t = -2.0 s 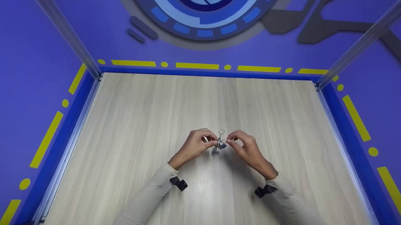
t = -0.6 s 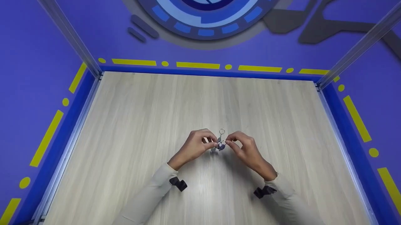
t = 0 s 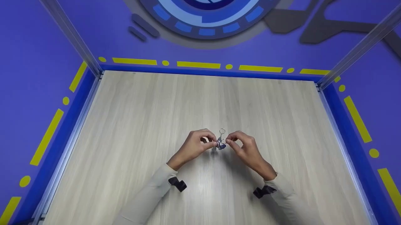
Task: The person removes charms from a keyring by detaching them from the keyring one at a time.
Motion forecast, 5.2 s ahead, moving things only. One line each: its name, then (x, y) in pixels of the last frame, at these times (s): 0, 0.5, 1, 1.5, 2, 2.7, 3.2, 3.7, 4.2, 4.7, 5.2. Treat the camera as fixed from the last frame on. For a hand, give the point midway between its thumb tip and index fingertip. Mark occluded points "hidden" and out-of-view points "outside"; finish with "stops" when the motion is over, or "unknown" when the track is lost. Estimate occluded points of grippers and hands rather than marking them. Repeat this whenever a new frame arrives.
blue charm with ring: (223, 146) (223, 147) (222, 148) (232, 147) stops
right hand: (229, 142) (228, 144) (228, 144) (238, 146) (240, 145) (236, 137) (236, 136) (236, 136) (230, 142) (222, 152) (220, 151)

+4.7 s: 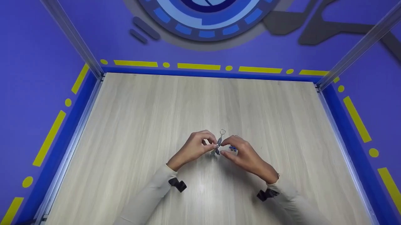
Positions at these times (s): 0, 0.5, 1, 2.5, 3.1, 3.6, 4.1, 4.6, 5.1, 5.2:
right hand: (223, 152) (220, 151) (220, 152) (224, 146) stops

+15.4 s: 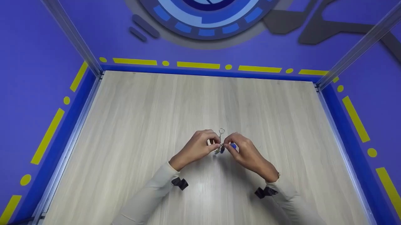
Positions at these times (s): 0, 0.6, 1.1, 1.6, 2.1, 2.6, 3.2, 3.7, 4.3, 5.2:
keyring with green charm: (219, 148) (218, 144) (212, 144) (211, 146) (211, 145) (211, 145) (212, 145) (214, 147) (215, 147) (217, 147)
blue charm with ring: (222, 149) (227, 146) (234, 147) (243, 151) (241, 148) (240, 145) hidden hidden hidden hidden
left hand: (223, 147) (220, 144) (215, 143) (214, 145) (214, 144) stops
right hand: (226, 147) (231, 145) (239, 147) (247, 149) (245, 140) (242, 136) (231, 141) (221, 147) (218, 148) (223, 148)

